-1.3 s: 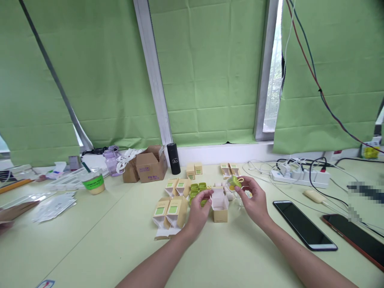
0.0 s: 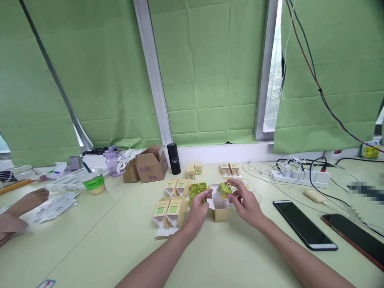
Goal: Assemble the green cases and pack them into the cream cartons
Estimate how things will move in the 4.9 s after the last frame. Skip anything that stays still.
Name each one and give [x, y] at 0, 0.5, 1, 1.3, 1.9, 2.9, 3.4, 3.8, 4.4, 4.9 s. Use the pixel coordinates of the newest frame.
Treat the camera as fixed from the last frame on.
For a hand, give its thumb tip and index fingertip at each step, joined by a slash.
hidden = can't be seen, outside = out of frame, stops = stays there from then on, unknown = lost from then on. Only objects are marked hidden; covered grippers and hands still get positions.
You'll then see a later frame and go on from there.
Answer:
assembled green case with loop: [223, 193] [221, 197] [221, 201] [220, 203] [220, 206] stops
left hand: [209, 206]/[213, 190] [210, 206]/[214, 190] [209, 207]/[213, 190] [209, 207]/[214, 190] [210, 207]/[214, 190] [208, 207]/[213, 192] [211, 204]/[213, 192] [217, 202]/[213, 192] [218, 204]/[213, 191] [218, 205]/[213, 191]
right hand: [229, 193]/[227, 183] [226, 201]/[223, 188] [225, 206]/[221, 198] [224, 205]/[222, 204] [222, 202]/[221, 205] [231, 201]/[225, 193] [232, 205]/[226, 192] [230, 204]/[226, 192] [229, 202]/[225, 192] [226, 200]/[225, 193]

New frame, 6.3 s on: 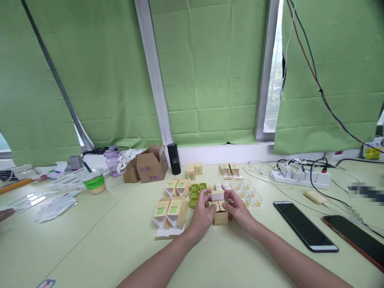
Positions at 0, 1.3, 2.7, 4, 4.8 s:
left hand: [218, 205]/[213, 193] [213, 203]/[214, 203] [215, 213]/[215, 214] [210, 203]/[214, 200] [209, 200]/[214, 198]
right hand: [221, 203]/[222, 196] [224, 203]/[225, 205] [225, 211]/[226, 212] [230, 214]/[225, 207] [230, 214]/[222, 202]

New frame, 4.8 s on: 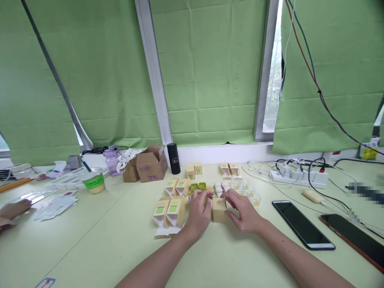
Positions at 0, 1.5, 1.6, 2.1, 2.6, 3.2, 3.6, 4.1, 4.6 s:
cream carton: [220, 210] [223, 189] [217, 177] [206, 171] [203, 170] [200, 169] stops
left hand: [208, 199]/[213, 197] [213, 197]/[221, 182] [208, 186]/[215, 171] [206, 172]/[204, 167] [204, 178]/[204, 171] [206, 182]/[204, 174] [207, 180]/[204, 172] [208, 179]/[207, 176] [200, 203]/[201, 207]
right hand: [229, 212]/[222, 200] [231, 211]/[228, 213] stops

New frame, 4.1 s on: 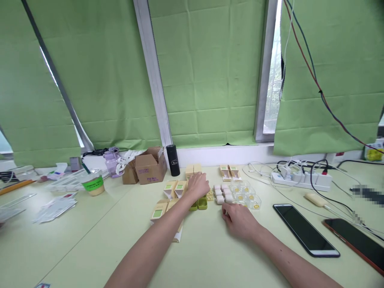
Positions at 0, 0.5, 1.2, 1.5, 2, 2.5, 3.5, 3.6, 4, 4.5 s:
green square case lid: [202, 205] [203, 205] [204, 206] [208, 208] [214, 206] [217, 201] stops
left hand: [206, 182]/[206, 178] [198, 207]/[200, 211] [195, 212]/[200, 215] [197, 216]/[204, 217] [203, 214]/[210, 219] [206, 208]/[211, 197] [210, 206]/[211, 197] [210, 206]/[210, 197] [210, 203]/[209, 201] [207, 203]/[209, 200]
right hand: [228, 216]/[226, 218] [228, 216]/[226, 218] [225, 215]/[224, 217] [224, 214]/[220, 211] [220, 212]/[216, 198] [223, 207]/[221, 191] [221, 207]/[220, 193] [220, 209]/[219, 194] [221, 209]/[218, 193] [220, 206]/[217, 195]

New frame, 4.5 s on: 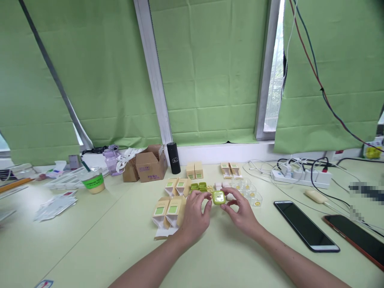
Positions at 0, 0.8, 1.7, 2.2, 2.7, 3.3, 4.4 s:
green square case lid: [219, 198] [219, 202] [204, 191] [204, 191] [207, 193] [213, 197] [215, 199]
left hand: [210, 200]/[212, 197] [211, 208]/[221, 194] [204, 195]/[201, 184] [206, 195]/[201, 184] [210, 198]/[204, 186] [214, 202]/[210, 191] [217, 206]/[214, 192]
right hand: [222, 203]/[220, 192] [221, 204]/[218, 194] [220, 212]/[212, 205] [218, 205]/[211, 202] [222, 195]/[220, 194] [228, 189]/[228, 199] [222, 199]/[220, 198]

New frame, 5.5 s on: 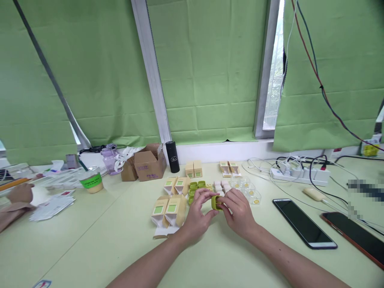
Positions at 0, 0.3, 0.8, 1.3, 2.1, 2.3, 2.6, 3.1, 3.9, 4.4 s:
small yellow loop: [218, 203] [219, 203] [218, 201] [215, 201] [211, 201] [211, 201] [211, 201] [211, 200] stops
left hand: [219, 210]/[218, 196] [219, 211]/[218, 197] [217, 208]/[216, 195] [214, 203]/[212, 190] [211, 200]/[211, 205] [210, 199]/[211, 205] [210, 199]/[211, 205] [210, 199]/[210, 205] [209, 198]/[207, 205] [205, 197]/[205, 202]
right hand: [222, 201]/[217, 204] [221, 201]/[217, 206] [224, 205]/[217, 201] [223, 205]/[216, 191] [223, 206]/[216, 193] [222, 206]/[216, 193] [222, 206]/[216, 193] [222, 205]/[216, 193] stops

